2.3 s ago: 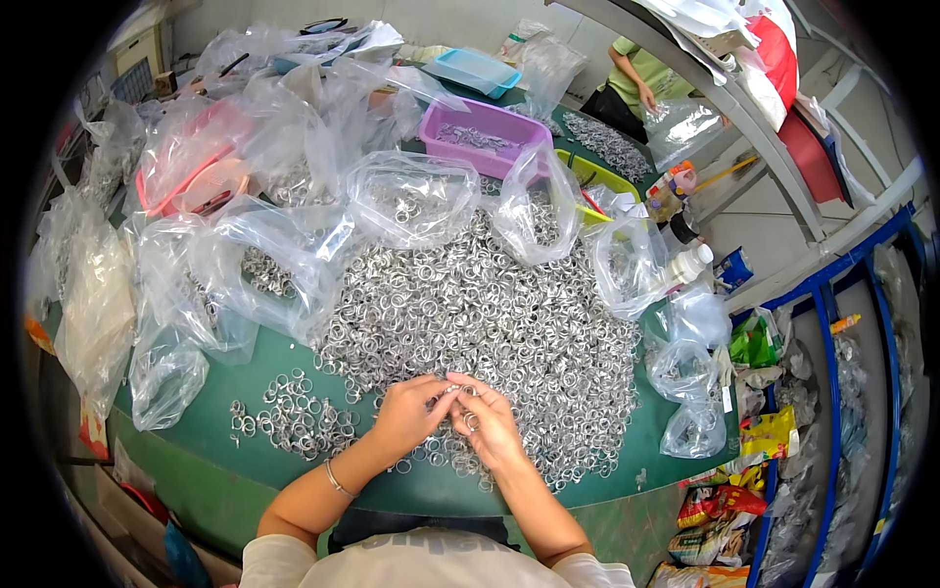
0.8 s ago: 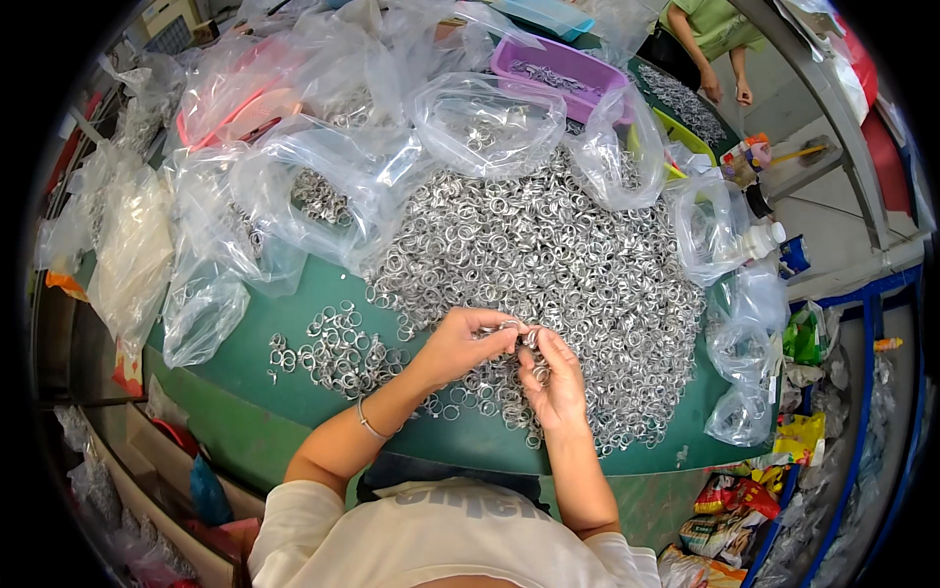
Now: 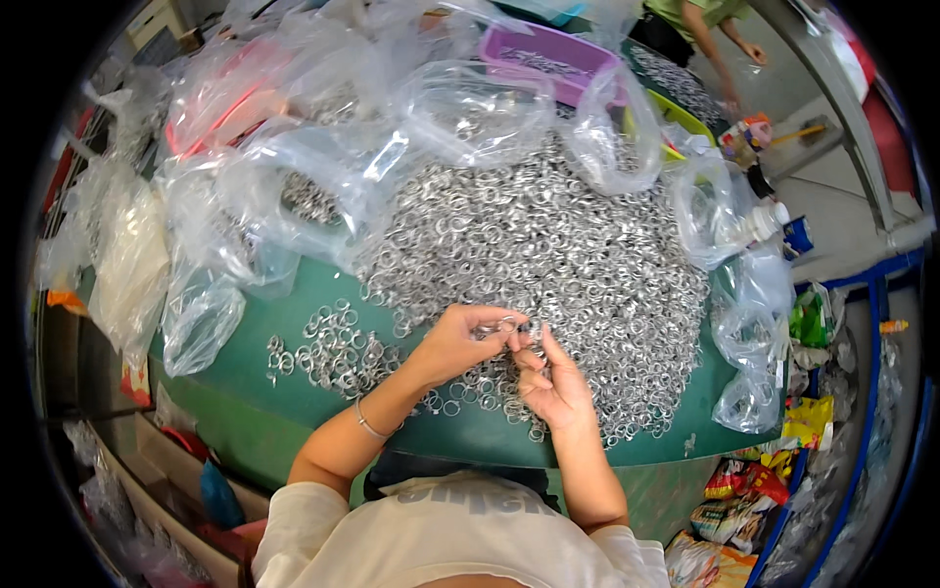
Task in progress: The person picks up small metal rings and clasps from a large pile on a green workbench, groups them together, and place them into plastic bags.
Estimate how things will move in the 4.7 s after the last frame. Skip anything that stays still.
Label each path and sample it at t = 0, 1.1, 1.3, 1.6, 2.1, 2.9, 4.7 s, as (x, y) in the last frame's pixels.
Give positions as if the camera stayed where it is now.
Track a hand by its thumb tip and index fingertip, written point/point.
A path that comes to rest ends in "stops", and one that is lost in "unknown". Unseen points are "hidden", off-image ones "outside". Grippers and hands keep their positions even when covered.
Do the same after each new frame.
bunch of silver metal rings: (496, 328) (478, 316) (459, 318) (498, 331) (493, 342) (455, 320) (445, 383)
silver metal ring clasp: (530, 334) (736, 245) hidden hidden hidden hidden hidden
left hand: (511, 334)/(524, 317) (486, 309)/(498, 310) (482, 308)/(491, 307) (509, 338)/(524, 318) (501, 353)/(527, 321) (489, 315)/(492, 322) (464, 367)/(464, 374)
right hand: (547, 323)/(528, 336) (722, 229)/(717, 226) (693, 244)/(682, 240) (563, 326)/(545, 328) (545, 340)/(535, 343) (733, 409)/(729, 405) (732, 369)/(726, 370)

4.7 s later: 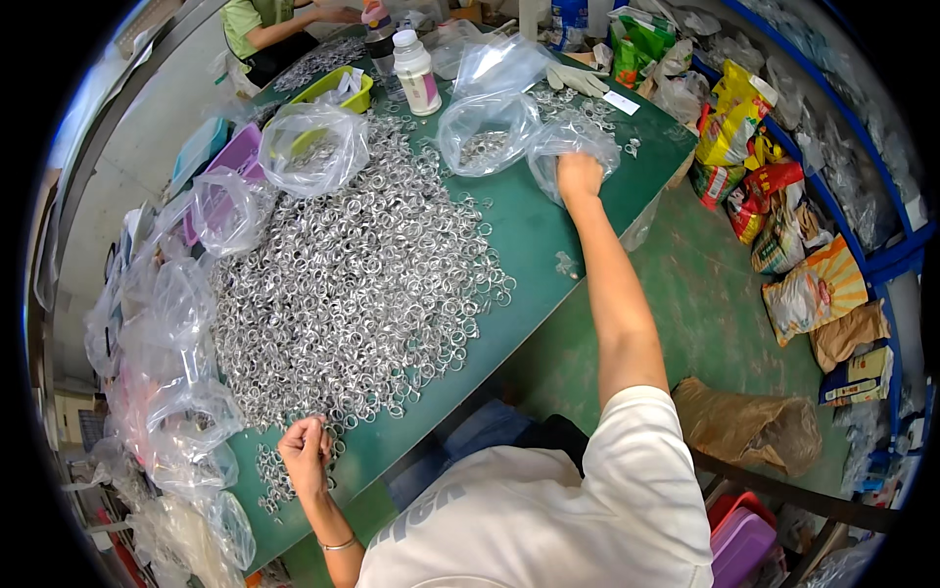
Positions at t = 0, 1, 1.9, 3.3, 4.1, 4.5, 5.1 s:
bunch of silver metal rings: (314, 438) (330, 449) (374, 446) (370, 441) hidden hidden hidden
small bunch of silver metal rings: hidden (569, 251) (410, 396) (387, 389) hidden hidden hidden
left hand: (313, 419)/(323, 421) (319, 418)/(331, 419) (342, 423)/(362, 398) (352, 414)/(364, 422) (335, 402)/(315, 390) (317, 418)/(310, 411) (312, 428)/(307, 423)
right hand: (566, 159)/(568, 164) (583, 218)/(562, 212) (408, 368)/(376, 367) (383, 351)/(356, 354) (338, 383)/(324, 359) (370, 338)/(357, 316) (346, 383)/(339, 375)

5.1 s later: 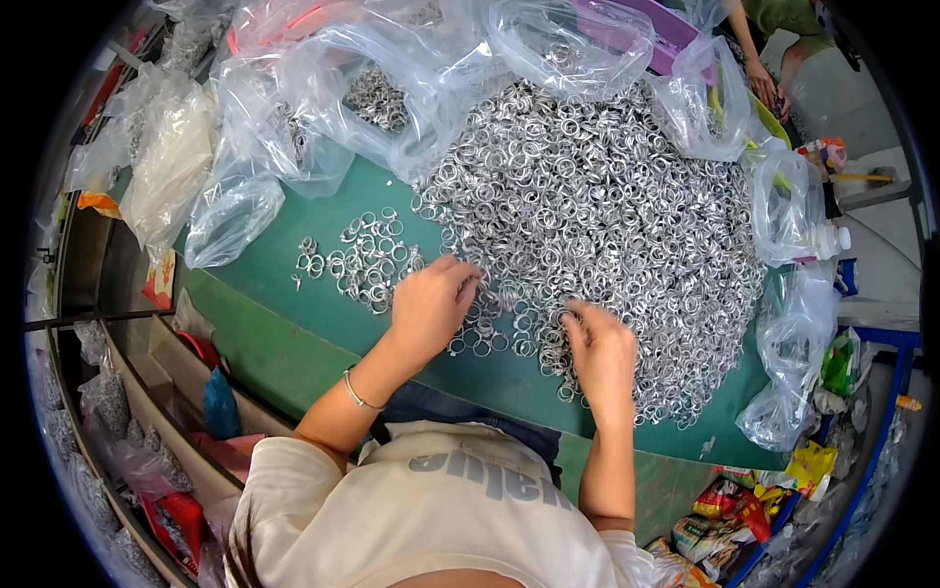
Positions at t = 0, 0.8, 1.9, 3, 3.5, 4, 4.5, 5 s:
bunch of silver metal rings: hidden (493, 337) (462, 349) hidden hidden hidden hidden hidden
left hand: (473, 285)/(475, 276) (521, 345)/(530, 305) (492, 351)/(501, 351) (479, 295)/(485, 284) (492, 292)/(494, 286) (505, 295)/(506, 291) (503, 307)/(512, 302) (500, 298)/(506, 291)
right hand: (566, 320)/(570, 306) (549, 326)/(547, 323) (742, 399)/(743, 397) (505, 304)/(511, 291) (520, 301)/(516, 282) (530, 293)/(525, 290) (525, 303)/(523, 300) (516, 307)/(517, 301)

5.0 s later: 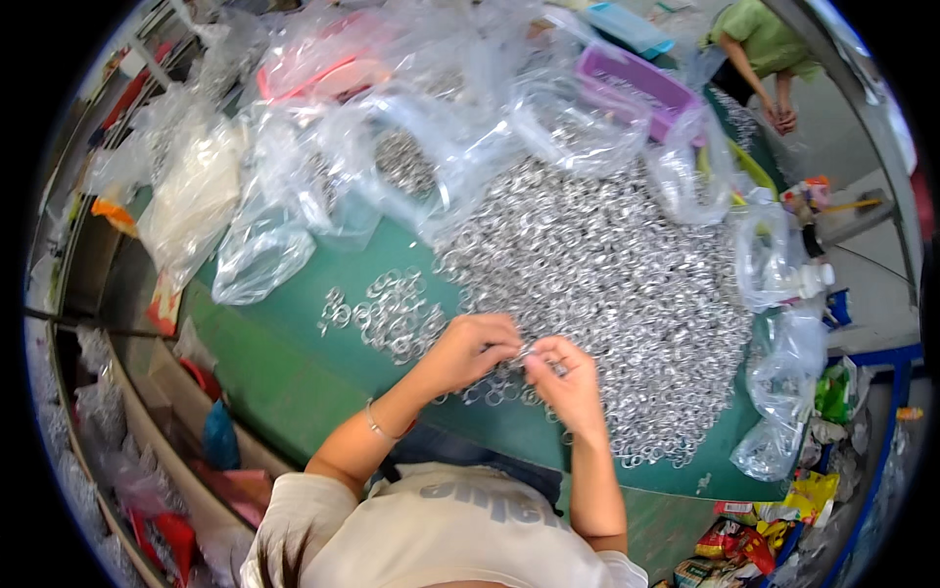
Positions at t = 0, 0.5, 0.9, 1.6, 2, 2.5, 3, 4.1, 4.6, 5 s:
linked silver metal rings: (526, 353) (520, 341) (520, 345) (537, 345) (523, 347) (523, 344) (525, 348) (523, 343) (582, 388) (701, 469)
left hand: (512, 352)/(517, 345) (511, 344)/(512, 335) (512, 352)/(510, 342) (512, 349)/(513, 343) (507, 335)/(515, 339) (514, 342)/(515, 344) (515, 341)/(511, 352) (516, 334)/(517, 345) (486, 320)/(484, 316) (472, 322)/(471, 320)
right hand: (526, 359)/(527, 354) (528, 341)/(526, 345) (529, 342)/(526, 348) (553, 340)/(544, 348) (520, 362)/(529, 338) (525, 352)/(533, 339) (530, 355)/(537, 350) (524, 350)/(522, 350) (590, 384)/(583, 387) (713, 462)/(705, 461)

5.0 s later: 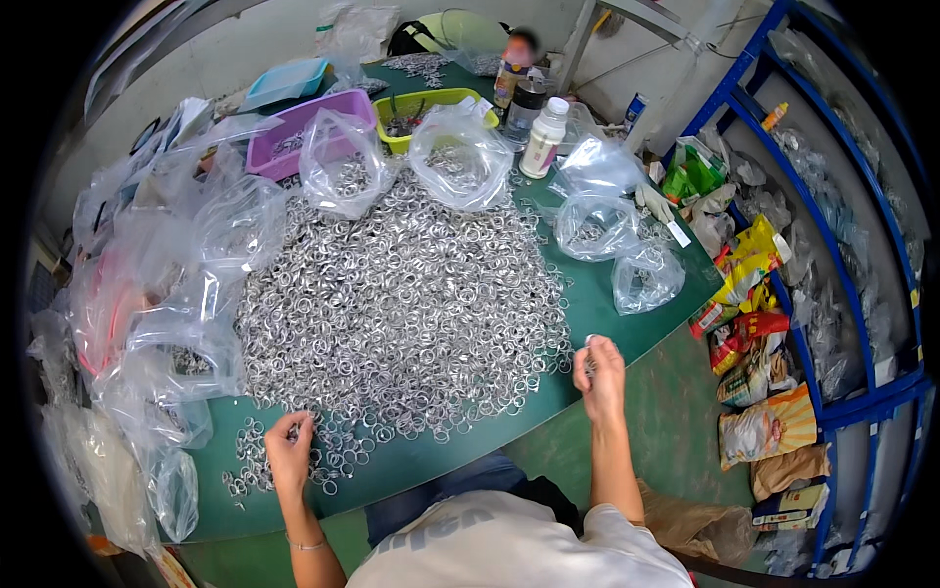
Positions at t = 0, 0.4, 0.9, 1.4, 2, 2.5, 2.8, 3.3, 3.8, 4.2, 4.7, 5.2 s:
linked silver metal rings: (590, 353) (625, 346) (624, 345) (625, 334) (629, 336) hidden hidden hidden hidden hidden hidden hidden
left hand: (309, 421)/(309, 419) (311, 424)/(310, 420) (315, 427)/(314, 426) (314, 426)/(313, 427) (319, 420)/(318, 420) (319, 422)/(316, 419) (317, 414)/(313, 407) (361, 401)/(351, 384) (338, 432)/(331, 418) (333, 409)/(332, 410) (317, 428)/(315, 421) (324, 429)/(322, 424)
right hand: (595, 337)/(587, 343) (633, 332)/(622, 327) (631, 332)/(619, 329) (633, 322)/(627, 318) (636, 321)/(628, 317) (626, 295)/(620, 290) (444, 394)/(439, 361) (387, 402)/(381, 389) (398, 423)/(394, 412) (397, 380)/(402, 380) (390, 370)/(394, 356) (379, 378)/(384, 373)

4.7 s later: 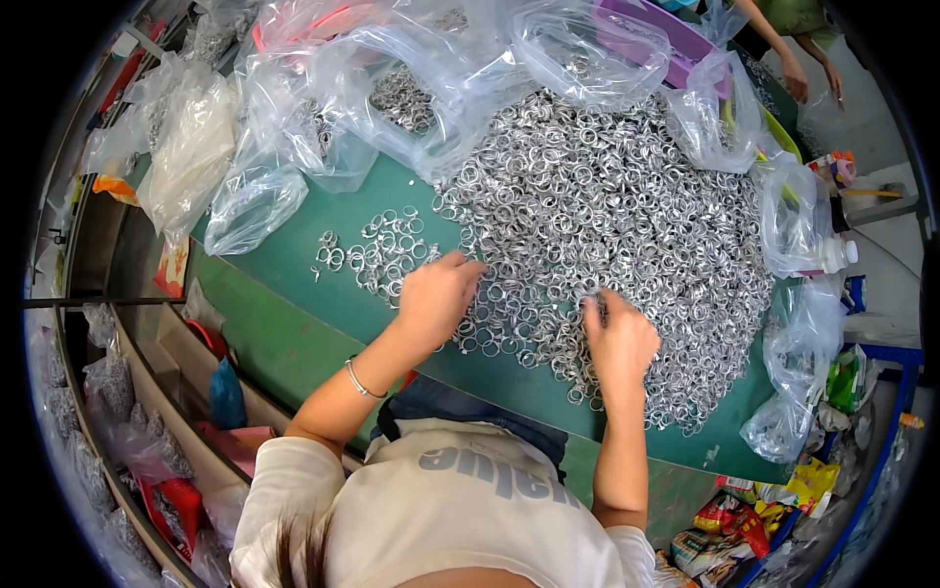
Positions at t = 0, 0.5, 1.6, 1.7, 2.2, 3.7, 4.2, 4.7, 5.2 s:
silver metal ring clasp: hidden hidden (584, 304) (545, 313) hidden hidden hidden hidden hidden
left hand: (475, 279)/(480, 272) (483, 288)/(485, 281) (528, 320)/(541, 290) (535, 325)/(553, 299) (513, 312)/(520, 289) (503, 304)/(503, 299) (504, 308)/(509, 302) (476, 311)/(477, 304) (471, 314)/(471, 304)
right hand: (592, 301)/(605, 294) (578, 298)/(585, 298) (572, 309)/(584, 298) (549, 322)/(556, 312) (792, 361)/(794, 363) (650, 337)/(651, 336) (726, 341)/(727, 336) (564, 318)/(570, 310) (569, 311)/(574, 300)

